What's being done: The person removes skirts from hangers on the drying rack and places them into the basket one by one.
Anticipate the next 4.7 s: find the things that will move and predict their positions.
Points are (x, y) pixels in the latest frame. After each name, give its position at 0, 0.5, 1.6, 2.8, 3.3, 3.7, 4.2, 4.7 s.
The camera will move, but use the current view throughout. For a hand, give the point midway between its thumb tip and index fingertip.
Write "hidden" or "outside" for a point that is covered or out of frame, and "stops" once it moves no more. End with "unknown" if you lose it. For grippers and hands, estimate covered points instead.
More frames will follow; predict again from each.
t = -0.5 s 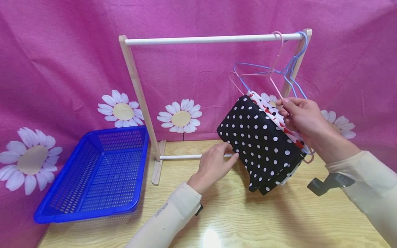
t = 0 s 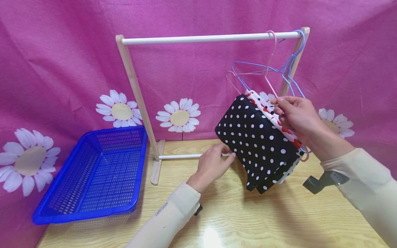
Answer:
black skirt with white polka dots: (257, 141) (254, 141) (249, 141) (241, 141) (237, 141) (236, 141) (234, 141) (232, 142)
pink wire hanger: (265, 76) (261, 76) (253, 77) (243, 77) (240, 77) (237, 77) (236, 77) (233, 76)
left hand: (234, 151) (232, 153) (229, 153) (226, 150) (227, 150) (228, 147) (222, 149) (217, 150)
right hand: (273, 102) (270, 103) (263, 103) (252, 102) (247, 103) stops

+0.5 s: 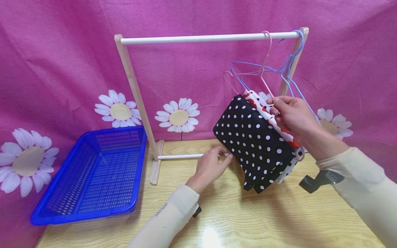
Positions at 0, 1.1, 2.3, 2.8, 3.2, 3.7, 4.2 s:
black skirt with white polka dots: (254, 141) (248, 141) (240, 141) (237, 141) (235, 141) (234, 141) (231, 142)
pink wire hanger: (261, 76) (253, 77) (243, 77) (239, 77) (236, 77) (235, 77) (232, 76)
left hand: (231, 153) (229, 153) (225, 150) (226, 150) (228, 147) (221, 149) (217, 150)
right hand: (269, 103) (262, 103) (252, 102) (246, 103) stops

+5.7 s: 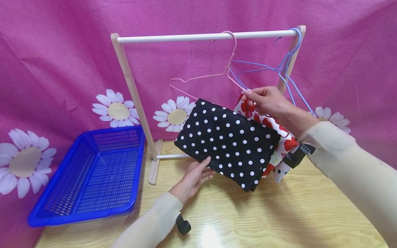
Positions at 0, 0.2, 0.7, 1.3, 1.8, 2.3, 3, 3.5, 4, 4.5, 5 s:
black skirt with white polka dots: (228, 143) (227, 144) (224, 143) (223, 143) (220, 145) (218, 145) (213, 146) (212, 147) (210, 147) stops
left hand: (214, 159) (214, 160) (209, 158) (206, 155) (206, 156) (203, 158) (197, 159) (195, 160) (193, 161) (191, 161) (189, 162)

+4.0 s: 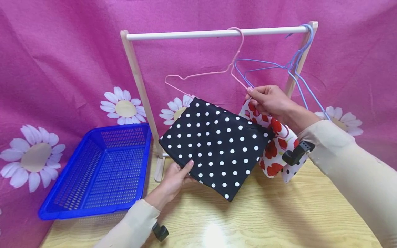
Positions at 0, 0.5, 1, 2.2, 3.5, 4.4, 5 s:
black skirt with white polka dots: (215, 147) (215, 146) (213, 146) (214, 150) (206, 150) (198, 147) (199, 144)
left hand: (198, 160) (196, 160) (194, 161) (199, 170) (184, 168) (169, 164) (170, 160)

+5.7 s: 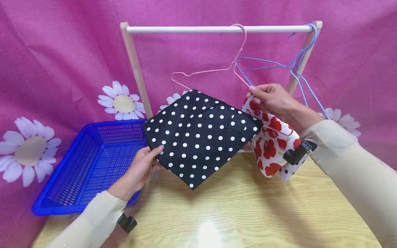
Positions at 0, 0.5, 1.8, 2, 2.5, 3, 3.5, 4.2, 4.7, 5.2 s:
black skirt with white polka dots: (200, 136) (199, 140) (207, 149) (203, 148) (197, 144) (191, 141) (187, 139) (187, 139) (186, 140) (181, 139)
left hand: (168, 146) (166, 146) (177, 168) (171, 165) (162, 158) (152, 153) (145, 150) (144, 158) (143, 160) (134, 152)

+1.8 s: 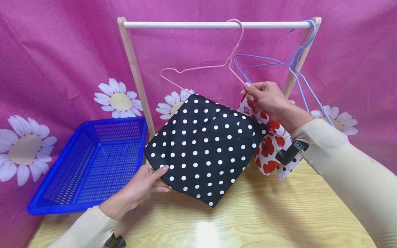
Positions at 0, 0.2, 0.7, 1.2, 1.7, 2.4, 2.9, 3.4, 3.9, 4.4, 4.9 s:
black skirt with white polka dots: (204, 147) (200, 147) (194, 142) (188, 139) (184, 137) (184, 137) (183, 138) (178, 137) stops
pink wire hanger: (227, 67) (227, 67) (228, 67) (229, 67) (229, 67) (228, 67) (229, 67) (229, 67) (233, 67) (234, 67) (238, 67)
left hand: (173, 167) (167, 163) (158, 156) (148, 152) (141, 148) (140, 157) (139, 159) (130, 151) (128, 148) (126, 147) (124, 145)
right hand: (243, 91) (243, 92) (242, 92) (244, 92) (245, 91) (244, 91) (244, 92) (245, 91) (247, 92) (249, 92) (252, 92)

